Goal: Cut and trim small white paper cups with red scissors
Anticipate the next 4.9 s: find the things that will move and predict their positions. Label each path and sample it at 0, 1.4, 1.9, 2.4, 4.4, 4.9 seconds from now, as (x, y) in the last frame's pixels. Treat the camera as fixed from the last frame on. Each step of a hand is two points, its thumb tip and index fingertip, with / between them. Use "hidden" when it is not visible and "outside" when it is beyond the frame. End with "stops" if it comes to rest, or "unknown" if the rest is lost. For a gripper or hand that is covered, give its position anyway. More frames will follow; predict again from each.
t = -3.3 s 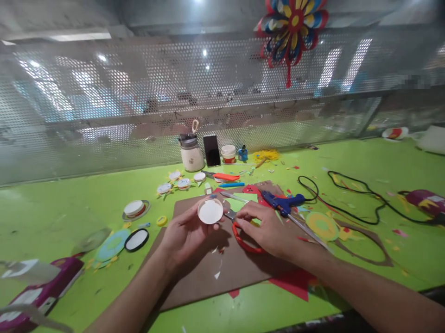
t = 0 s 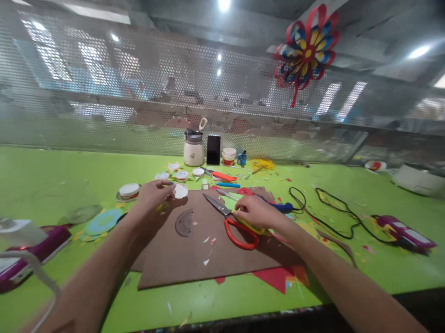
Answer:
scissors with red and yellow handles: (233, 220) (233, 220) (233, 220) (233, 220) (269, 200) (271, 200)
white pen: (228, 194) (228, 194) hidden hidden (242, 196) (234, 212)
right hand: (234, 211)/(238, 212) (234, 209)/(234, 210) (181, 197)/(182, 193) (184, 195)/(186, 191) (254, 197)/(254, 196) (256, 198)/(255, 197)

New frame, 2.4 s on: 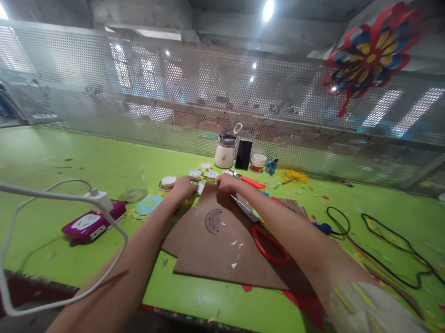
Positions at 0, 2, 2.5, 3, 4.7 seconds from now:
scissors with red and yellow handles: (260, 228) (301, 213) (303, 214) (307, 216) hidden
light green paper sheet: (265, 204) (265, 204) (265, 204) hidden (262, 217)
white pen: hidden (273, 203) (264, 217) (250, 219) hidden
right hand: (214, 192)/(215, 188) (288, 207)/(287, 205) (289, 208)/(288, 207) (292, 213)/(296, 207) unknown

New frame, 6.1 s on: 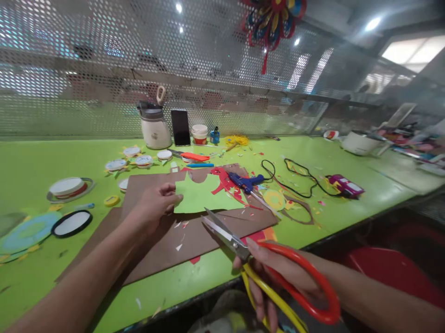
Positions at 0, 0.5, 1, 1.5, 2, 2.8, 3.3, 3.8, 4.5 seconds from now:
scissors with red and yellow handles: (255, 262) (267, 255) (238, 253) (227, 251) (224, 241) (218, 225) (226, 194) (219, 214) (219, 214)
light green paper sheet: (202, 195) (204, 195) (205, 195) (206, 197) (209, 198) (214, 198) (203, 207) stops
small light green paper strip: hidden hidden hidden hidden hidden (192, 207) (178, 192) (185, 194) (187, 186)
right hand: (252, 237)/(239, 270) (260, 229)/(246, 262) (233, 217)/(213, 257) (224, 216)/(205, 249) (217, 210)/(202, 243) (212, 203)/(201, 227) (219, 201)/(223, 198) (214, 178)/(215, 187) (198, 190)/(196, 191)

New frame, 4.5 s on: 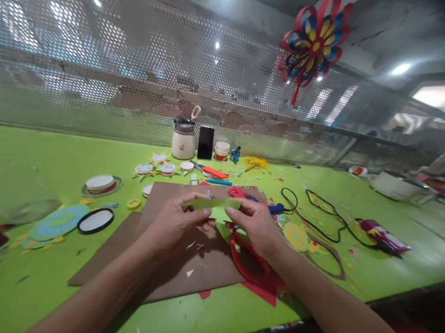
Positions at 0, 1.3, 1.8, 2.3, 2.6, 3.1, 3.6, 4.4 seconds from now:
small light green paper strip: (214, 203) (226, 215) (225, 216) (226, 214) (227, 214) (227, 215) (226, 214) (220, 228)
left hand: (216, 210)/(214, 204) (222, 218)/(215, 230) (225, 220)/(219, 234) (227, 220)/(219, 226) (229, 218)/(216, 230) (228, 220)/(219, 229) (231, 221)/(220, 234) (226, 214)/(229, 235)
right hand: (225, 210)/(222, 210) (240, 219)/(225, 196) (223, 212)/(227, 219) (225, 211)/(229, 219) (226, 209)/(231, 216) (226, 210)/(231, 216) (223, 215)/(228, 219) (223, 216)/(227, 220)

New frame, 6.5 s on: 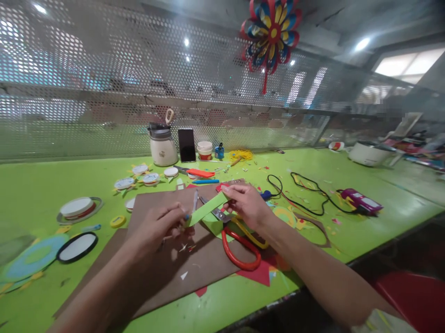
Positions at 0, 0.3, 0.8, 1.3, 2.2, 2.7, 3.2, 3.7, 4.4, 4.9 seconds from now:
small light green paper strip: (207, 209) (206, 218) (202, 221) (197, 201) (188, 208) (189, 208) (194, 206) (204, 217) (203, 222) (207, 219)
left hand: (198, 208)/(189, 220) (211, 219)/(206, 226) (206, 223)/(197, 233) (178, 210)/(176, 214) (196, 207)/(196, 219) (198, 209)/(199, 218) (200, 212)/(201, 216) (193, 221)/(186, 225) (204, 229)/(201, 233) (206, 224)/(203, 222)
right hand: (220, 189)/(221, 197) (207, 201)/(211, 211) (207, 208)/(210, 216) (216, 206)/(208, 206) (208, 207)/(205, 220) (203, 210)/(205, 226) (203, 218)/(207, 221) (217, 217)/(220, 218) (216, 225)/(212, 223) (214, 220)/(209, 214)

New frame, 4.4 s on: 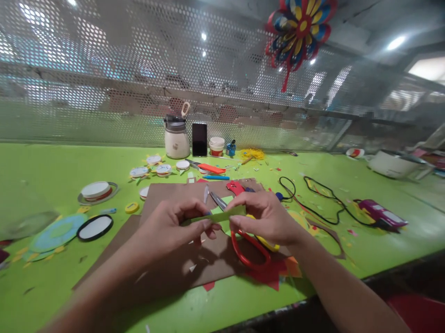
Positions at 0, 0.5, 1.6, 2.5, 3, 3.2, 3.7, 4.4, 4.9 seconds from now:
small light green paper strip: (218, 216) (223, 214) (222, 220) (228, 222) (227, 221) (232, 216) (214, 224) (225, 217) (226, 216)
left hand: (219, 223)/(215, 228) (222, 219)/(217, 216) (220, 218)/(214, 218) (228, 223)/(220, 236) (224, 222)/(218, 234) (224, 223)/(219, 230) (214, 207)/(218, 216) (229, 224)/(228, 242) (229, 223)/(226, 239)
right hand: (231, 221)/(226, 218) (229, 216)/(225, 209) (236, 217)/(234, 216) (235, 219)/(234, 218) (237, 219)/(233, 217) (235, 231)/(224, 214) (229, 217)/(230, 215) (227, 212)/(227, 215) (226, 211)/(228, 214)

